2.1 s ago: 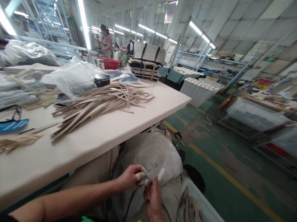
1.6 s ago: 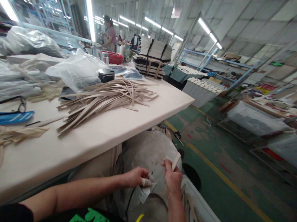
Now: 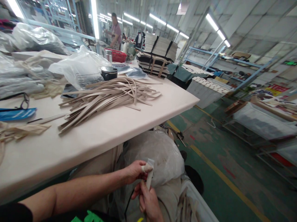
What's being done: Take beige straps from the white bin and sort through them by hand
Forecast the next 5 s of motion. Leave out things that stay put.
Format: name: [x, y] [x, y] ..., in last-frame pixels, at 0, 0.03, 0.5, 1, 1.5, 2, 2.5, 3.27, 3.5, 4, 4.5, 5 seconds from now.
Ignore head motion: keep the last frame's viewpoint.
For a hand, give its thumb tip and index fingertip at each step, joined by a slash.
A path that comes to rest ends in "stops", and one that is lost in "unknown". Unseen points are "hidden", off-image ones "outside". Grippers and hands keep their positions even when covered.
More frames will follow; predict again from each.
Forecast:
beige strap: [149, 178] [149, 178] [151, 171] [151, 166] [151, 167] [151, 169] stops
clear plastic sleeve: [150, 166] [150, 166] [151, 168] [152, 172] [152, 172] [152, 172] [152, 173] [152, 173] [153, 173] [153, 175] stops
left hand: [152, 169]/[149, 173] [153, 169]/[149, 174] [154, 170]/[150, 174] [154, 169]/[151, 174] [154, 169]/[151, 175] [153, 167]/[150, 172] [152, 165]/[150, 170] [152, 165]/[150, 170] [153, 166]/[151, 171] [154, 169]/[153, 175] [156, 173]/[153, 181] [155, 173]/[153, 181]
right hand: [142, 179]/[134, 189] [142, 178]/[135, 188] [155, 181]/[157, 172] [155, 181]/[158, 171] [154, 180]/[157, 170] [155, 180]/[158, 171] [155, 182]/[159, 172] [156, 182]/[158, 173] [157, 182]/[159, 173] [156, 181]/[157, 172] stops

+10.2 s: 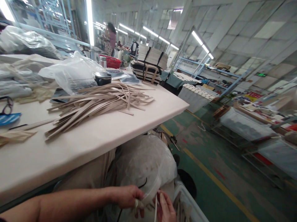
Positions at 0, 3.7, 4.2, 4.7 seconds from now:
beige strap: [151, 195] [137, 162] [138, 166] [138, 166]
left hand: [148, 211]/[148, 219] [142, 159]/[144, 165] [144, 163]/[145, 169] [144, 166]/[143, 177]

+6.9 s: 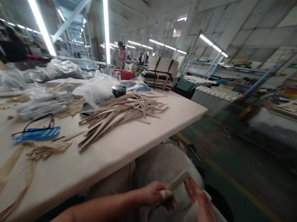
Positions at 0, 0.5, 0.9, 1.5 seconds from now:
beige strap: [174, 184] [177, 206] [175, 214] [172, 208]
beige strap: [194, 210] outside outside outside
left hand: [173, 195]/[172, 208] [178, 216]/outside [179, 221]/outside [176, 215]/outside
right hand: [201, 193]/[187, 179] [194, 194]/[183, 178] [192, 192]/[182, 178] [184, 196]/[173, 193]

